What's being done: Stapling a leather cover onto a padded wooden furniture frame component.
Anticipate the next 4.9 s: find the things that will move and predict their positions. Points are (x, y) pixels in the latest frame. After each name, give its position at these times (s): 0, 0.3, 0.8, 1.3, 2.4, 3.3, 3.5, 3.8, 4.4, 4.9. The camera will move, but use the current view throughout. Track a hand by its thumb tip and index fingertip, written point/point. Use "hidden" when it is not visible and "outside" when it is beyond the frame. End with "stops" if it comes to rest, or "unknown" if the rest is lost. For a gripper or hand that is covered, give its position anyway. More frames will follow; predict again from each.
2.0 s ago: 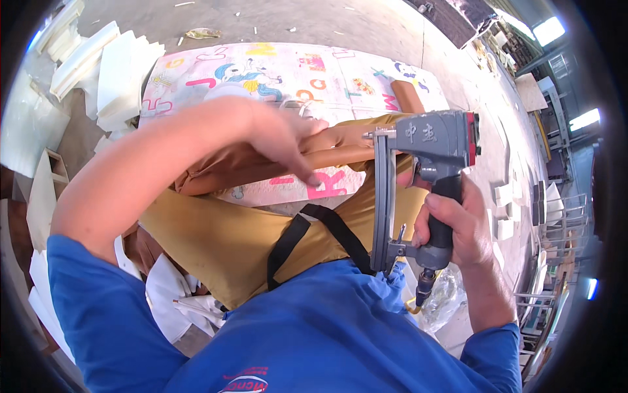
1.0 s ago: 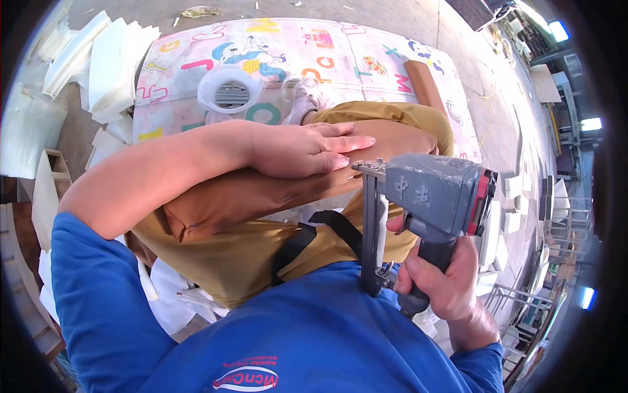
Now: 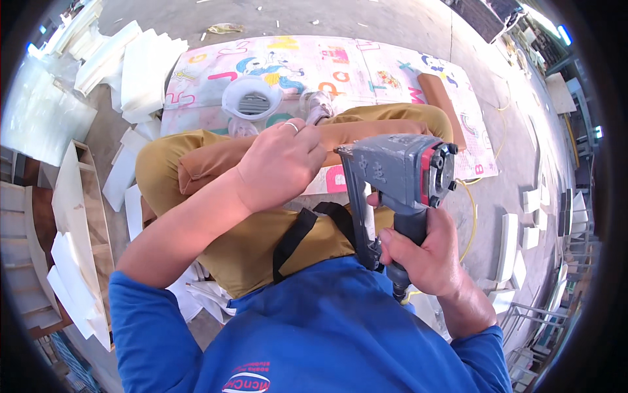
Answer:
grey pneumatic staple gun: (397, 187) (384, 183) (386, 176) (374, 175) (448, 228) hidden hidden hidden hidden hidden
wide brown leather-covered padded panel: (319, 142) (312, 140) (304, 143) (298, 146) (306, 158) (309, 151) (319, 137) (308, 137) (295, 132) (302, 130)
left hand: (306, 162)/(312, 153) (308, 163)/(313, 152) (306, 161)/(313, 129) (309, 161)/(313, 129) (257, 214)/(258, 167) (258, 219)/(261, 175) (242, 185)/(261, 137) (240, 169)/(261, 121) (337, 131)/(332, 117) (327, 121)/(330, 120)
right hand: (384, 235)/(383, 196) (371, 232)/(371, 195) (371, 226)/(371, 187) (357, 223)/(356, 188) (440, 238)/(445, 233) (428, 142)/(431, 110) (402, 139)/(398, 110) (376, 143)/(367, 119) (354, 128)/(348, 117) (347, 124)/(351, 116)

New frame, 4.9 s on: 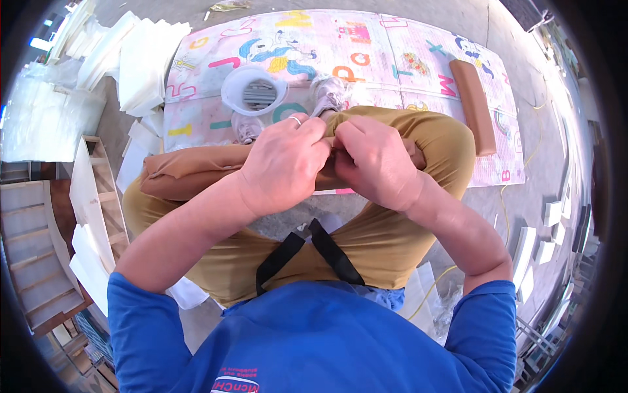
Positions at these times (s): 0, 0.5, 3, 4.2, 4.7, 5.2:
wide brown leather-covered padded panel: (285, 165) (283, 167) (294, 184) (341, 178) (312, 183) (299, 181)
left hand: (317, 153)/(321, 152) (317, 158)/(316, 149) (330, 185)/(363, 151) (320, 191)/(363, 178) (324, 190)/(372, 160) (323, 184)/(355, 149)
right hand: (344, 154)/(348, 147) (343, 162)/(345, 152) (356, 206)/(339, 184) (380, 267)/(386, 264) (443, 219)/(445, 213) (361, 185)/(358, 172)

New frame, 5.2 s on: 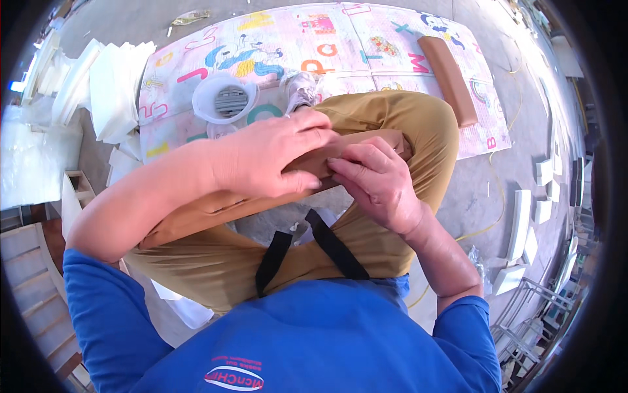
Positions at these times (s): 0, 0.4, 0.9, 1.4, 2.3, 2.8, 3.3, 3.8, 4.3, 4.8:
wide brown leather-covered padded panel: (280, 182) (277, 171) (282, 170) (272, 172) stops
left hand: (305, 181)/(332, 140) (308, 166)/(311, 156) (297, 161)/(305, 158) (295, 160)/(300, 154) (298, 150)/(297, 150) (293, 158)/(295, 152) (294, 159)/(297, 153) (295, 160)/(302, 152) (294, 161)/(302, 157) (293, 162)/(298, 157)
right hand: (345, 176)/(339, 163) (345, 160)/(340, 150) (328, 158)/(324, 152) (325, 162)/(322, 154) (326, 155)/(322, 147) (318, 157)/(317, 149) (318, 155)/(320, 145) (333, 171)/(332, 157) (324, 165)/(327, 157) (319, 162)/(323, 153)

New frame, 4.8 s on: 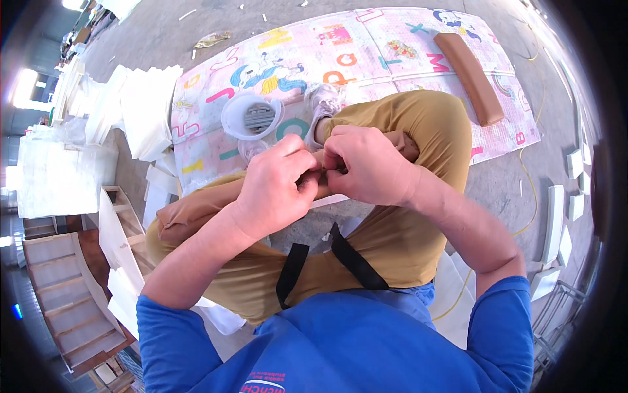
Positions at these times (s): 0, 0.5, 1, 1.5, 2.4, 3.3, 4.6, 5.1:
wide brown leather-covered padded panel: (289, 182) (288, 182) (288, 182) (287, 181) (282, 190) (282, 187) (299, 198) (293, 200)
left hand: (310, 174)/(314, 170) (314, 175)/(316, 173) (313, 170)/(315, 164) (313, 170)/(322, 160) (320, 181)/(322, 179) (305, 183)/(310, 178) (331, 187)/(362, 157) (331, 185)/(356, 147)
right hand: (336, 172)/(338, 164) (342, 174)/(344, 164) (340, 173)/(336, 163) (336, 175)/(335, 166) (343, 175)/(344, 168) (345, 176)/(342, 174) (378, 201)/(372, 188) (353, 201)/(339, 192)

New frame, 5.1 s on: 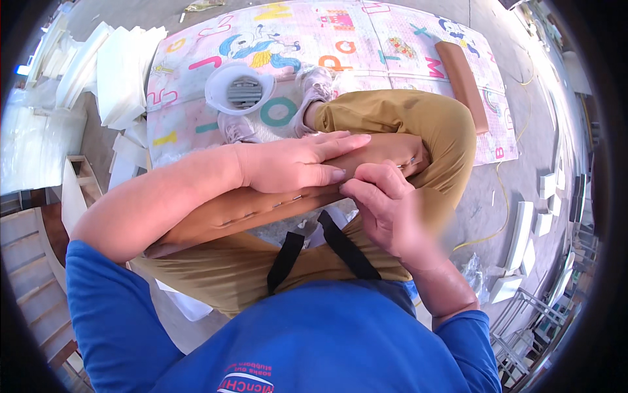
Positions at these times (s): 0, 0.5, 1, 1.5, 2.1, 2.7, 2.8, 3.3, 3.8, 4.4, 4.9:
grey pneumatic staple gun: hidden hidden hidden hidden (432, 259) (419, 245) (418, 244) (412, 237) (405, 247) (394, 244) (504, 248)
wide brown leather-covered padded panel: (294, 190) (300, 185) (312, 189) (310, 189) (305, 193) (296, 192) (297, 192) (298, 192) (289, 189) (285, 190) (292, 182)
left hand: (339, 178)/(367, 141) (331, 165)/(343, 137) (334, 185)/(368, 156) (331, 185)/(364, 156) (335, 186)/(370, 162) (351, 184)/(380, 155) (353, 184)/(380, 155) (355, 183)/(381, 155) (358, 180)/(387, 153) (358, 180)/(386, 152) (344, 139)/(343, 121)
right hand: (358, 196)/(349, 186) (361, 197)/(350, 188) (404, 244)/(410, 236) (389, 221)/(397, 215) (425, 262)/(427, 259) (387, 284)/(389, 254) (386, 282)/(388, 253) (384, 273)/(384, 252) (372, 285)/(374, 259) (362, 281)/(363, 259) (476, 263)/(481, 244)

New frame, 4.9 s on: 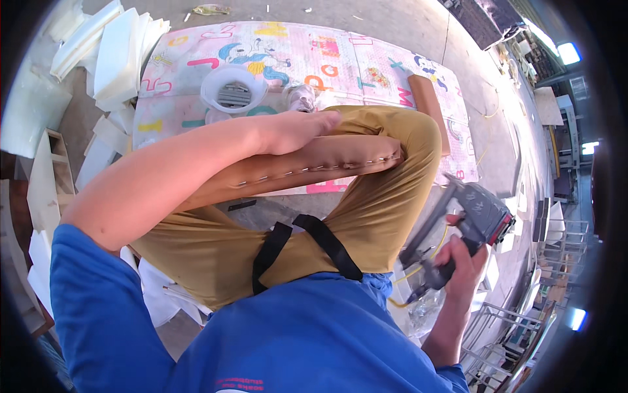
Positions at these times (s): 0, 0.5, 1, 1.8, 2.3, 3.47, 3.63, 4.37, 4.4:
grey pneumatic staple gun: (473, 221) (386, 263) hidden hidden hidden hidden hidden hidden hidden
wide brown leather-covered padded panel: (285, 165) (286, 168) (290, 156) (285, 162) (269, 173) (283, 154) (283, 161) (266, 143) (266, 143)
left hand: (338, 125)/(332, 119) (267, 218)/(287, 148) (287, 244)/(300, 191) (141, 167)/(129, 133) (141, 264)/(91, 192) (130, 180)/(168, 164) (159, 182)/(159, 176) (223, 152)/(218, 120) (223, 150)/(220, 120)
right hand: (451, 237)/(452, 222) (377, 264)/(380, 266) (389, 105)/(388, 95) (389, 92)/(373, 91) (369, 63)/(347, 62) (351, 99)/(357, 103) (337, 124)/(346, 132) (273, 139)/(263, 117) (269, 141)/(260, 119)

